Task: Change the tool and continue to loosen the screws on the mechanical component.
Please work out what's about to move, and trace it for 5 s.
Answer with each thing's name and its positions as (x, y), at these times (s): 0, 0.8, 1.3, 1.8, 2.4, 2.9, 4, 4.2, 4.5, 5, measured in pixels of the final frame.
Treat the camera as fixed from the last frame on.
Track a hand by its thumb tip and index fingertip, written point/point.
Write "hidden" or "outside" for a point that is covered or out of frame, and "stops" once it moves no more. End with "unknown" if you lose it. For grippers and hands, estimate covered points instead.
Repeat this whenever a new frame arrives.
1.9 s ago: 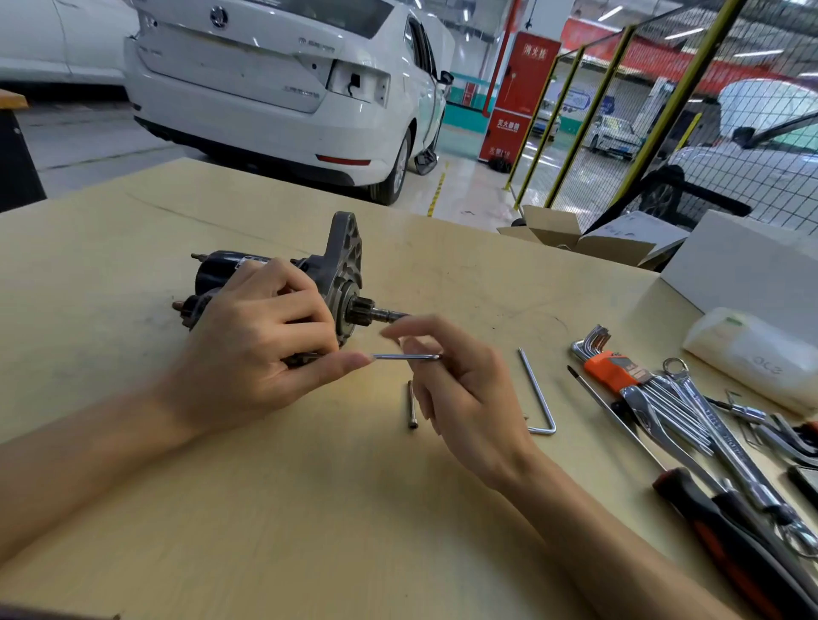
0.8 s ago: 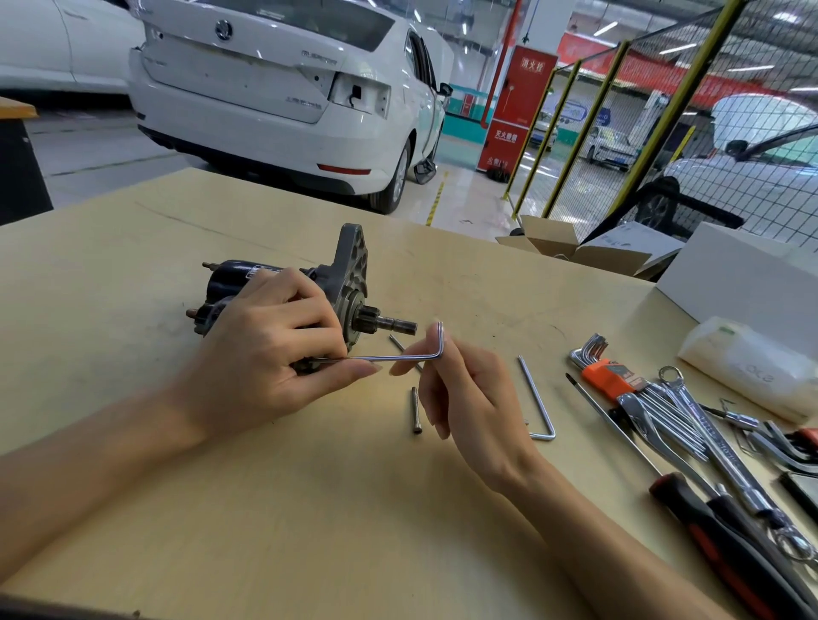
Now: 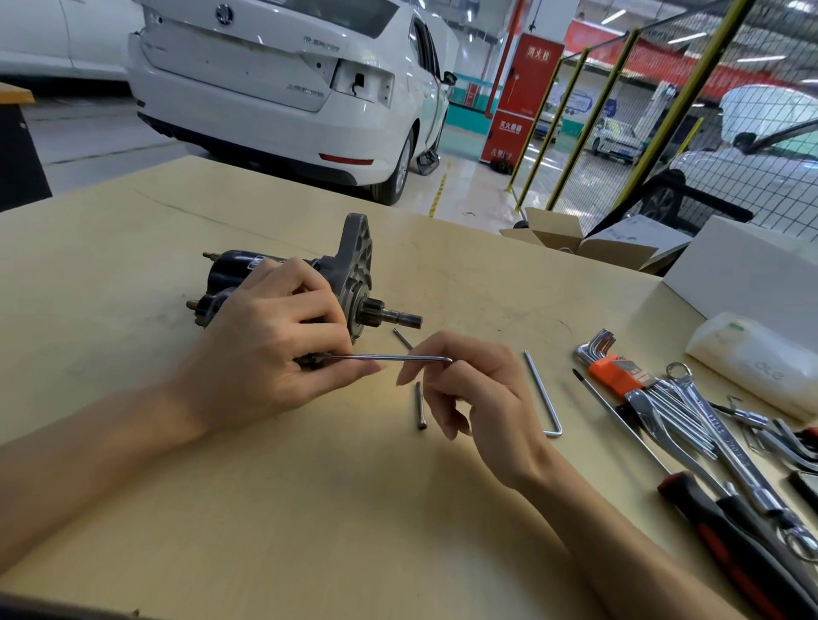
right hand: (435, 372)/(403, 389) (433, 318)/(405, 344) (436, 318)/(409, 403) (439, 368)/(401, 384) (438, 316)/(418, 374) (437, 363)/(399, 374) (437, 343)/(413, 336) (446, 316)/(417, 341) (419, 358)/(410, 401) (438, 334)/(411, 334)

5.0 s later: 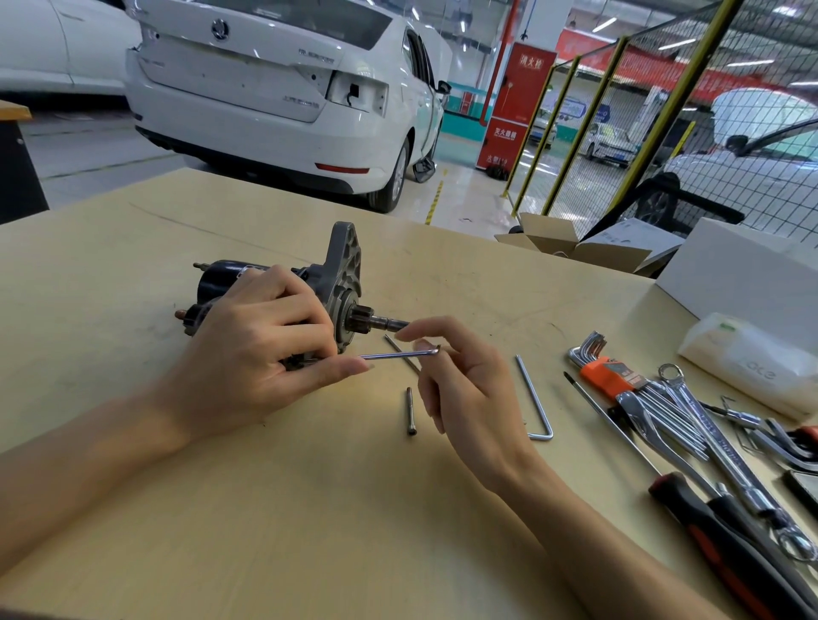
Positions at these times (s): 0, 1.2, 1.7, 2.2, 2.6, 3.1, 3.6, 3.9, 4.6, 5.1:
small silver L-shaped hex key: (382, 357) (384, 357) (379, 361) (380, 356) (380, 355) (373, 341) (378, 352) stops
left hand: (364, 352)/(325, 362) (361, 352)/(325, 363) (363, 360)/(322, 362) (360, 351)/(324, 361) (362, 356)/(324, 362) (361, 357)/(321, 367) (360, 359)/(322, 365) (363, 373)/(331, 344) (330, 358)/(325, 330) (329, 357)/(326, 333)
right hand: (425, 341)/(398, 342) (419, 346)/(402, 349) (411, 360)/(397, 403) (420, 360)/(386, 374) (412, 330)/(389, 406) (428, 320)/(389, 412) (410, 326)/(407, 390) (414, 329)/(415, 385) (421, 328)/(425, 388) (419, 328)/(415, 386)

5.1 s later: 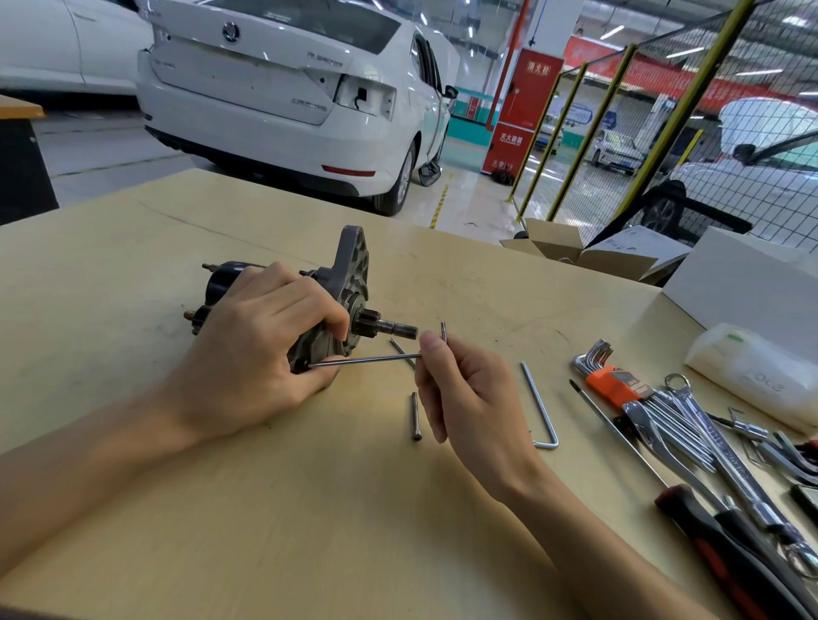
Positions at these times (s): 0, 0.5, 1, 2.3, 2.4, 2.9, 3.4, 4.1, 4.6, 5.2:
left hand: (335, 360)/(333, 336) (336, 360)/(331, 338) (367, 360)/(337, 361) (366, 359)/(336, 362) (364, 350)/(333, 359) (363, 356)/(333, 360) (366, 363)/(327, 361) (364, 356)/(333, 364) (367, 364)/(326, 364) (363, 352)/(331, 364)
right hand: (426, 333)/(421, 391) (425, 331)/(411, 389) (421, 339)/(406, 386) (425, 379)/(390, 397) (425, 381)/(388, 397) (430, 334)/(406, 348) (426, 342)/(408, 407) (435, 356)/(395, 355) (420, 350)/(407, 407) (431, 349)/(399, 355)

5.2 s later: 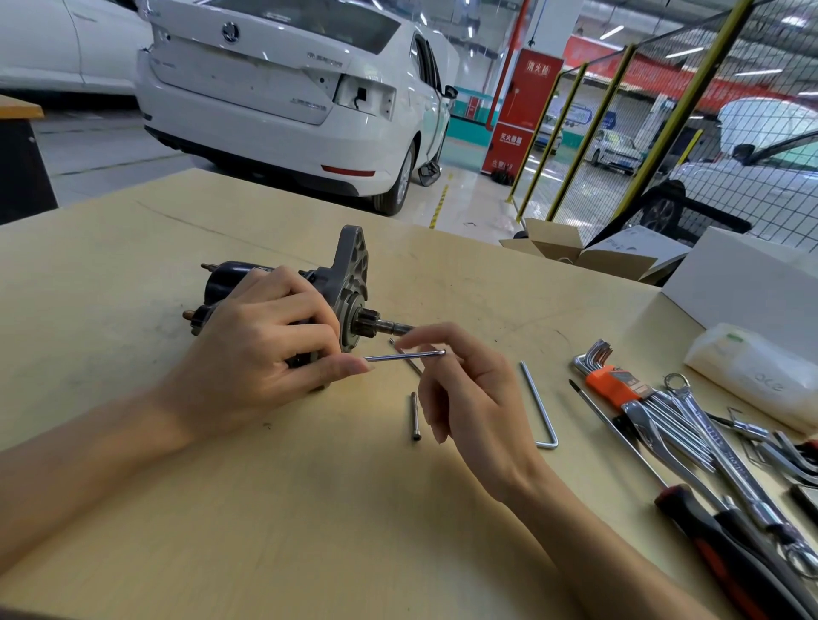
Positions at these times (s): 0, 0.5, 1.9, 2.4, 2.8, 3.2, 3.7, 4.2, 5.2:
left hand: (362, 352)/(331, 364) (365, 367)/(330, 369) (367, 366)/(329, 366) (365, 363)/(333, 363) (365, 357)/(332, 365) (366, 358)/(333, 366) (367, 369)/(328, 368) (364, 357)/(329, 363) (356, 339)/(336, 351)
right hand: (431, 349)/(399, 355) (440, 322)/(401, 403) (446, 324)/(408, 411) (424, 364)/(406, 407) (440, 372)/(390, 375) (434, 340)/(404, 345) (426, 343)/(396, 396) (431, 359)/(395, 366) (426, 324)/(387, 388)

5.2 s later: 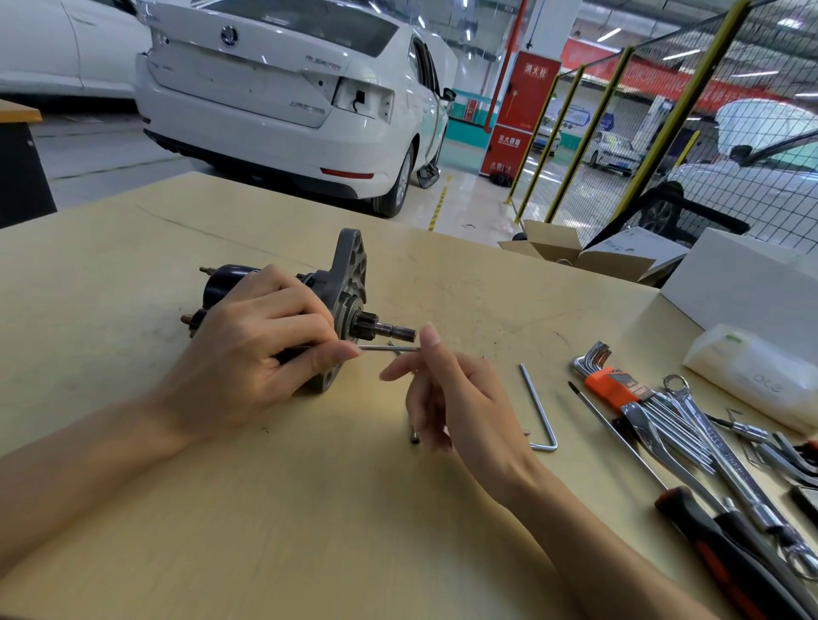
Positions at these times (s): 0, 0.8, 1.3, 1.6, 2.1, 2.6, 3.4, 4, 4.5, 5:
small silver L-shaped hex key: (380, 348) (383, 366) (382, 365) (383, 365) (381, 381) (384, 363) (386, 373) (385, 365) stops
left hand: (355, 342)/(335, 354) (361, 401)/(347, 341) (357, 375)/(344, 352) (362, 370)/(341, 368) (365, 381)/(343, 379) (363, 373)/(335, 376) (365, 377)/(337, 374) (364, 371)/(341, 376) (363, 376)/(344, 377) (363, 381)/(341, 380)
right hand: (425, 327)/(386, 391) (425, 333)/(432, 402) (424, 333)/(421, 397) (420, 337)/(412, 398) (393, 357)/(401, 414) (435, 383)/(402, 403) (429, 326)/(406, 403) (432, 379)/(399, 393) (427, 337)/(398, 360) (444, 323)/(399, 408)

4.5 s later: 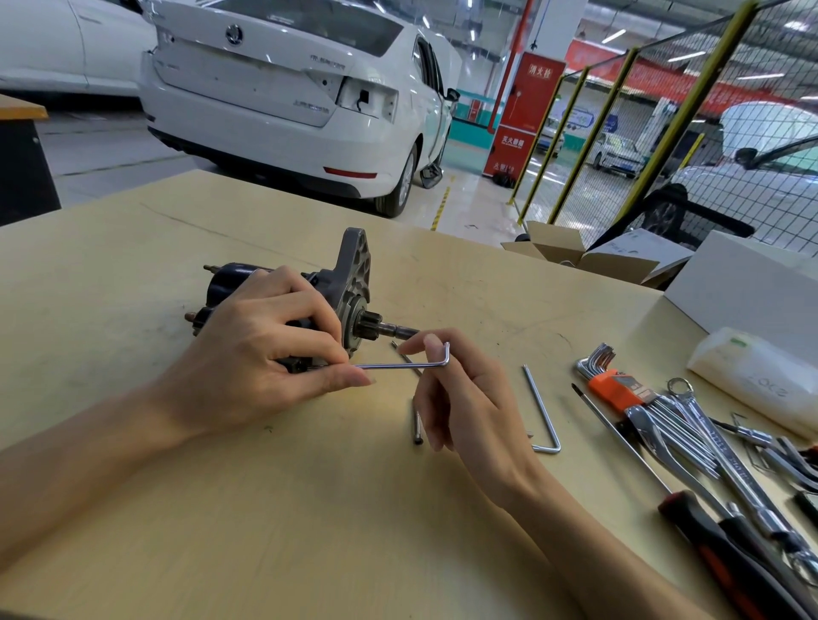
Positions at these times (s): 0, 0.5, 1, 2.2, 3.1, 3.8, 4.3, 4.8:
left hand: (367, 375)/(347, 376) (366, 381)/(344, 379) (361, 395)/(360, 325) (344, 373)/(359, 334) (365, 373)/(350, 373) (367, 369)/(341, 374) (366, 363)/(341, 372) (367, 376)/(344, 377)
right hand: (431, 337)/(402, 360) (448, 324)/(402, 408) (428, 343)/(422, 405) (422, 341)/(400, 398) (434, 361)/(386, 399) (437, 383)/(395, 397) (432, 371)/(392, 372) (433, 332)/(412, 404)

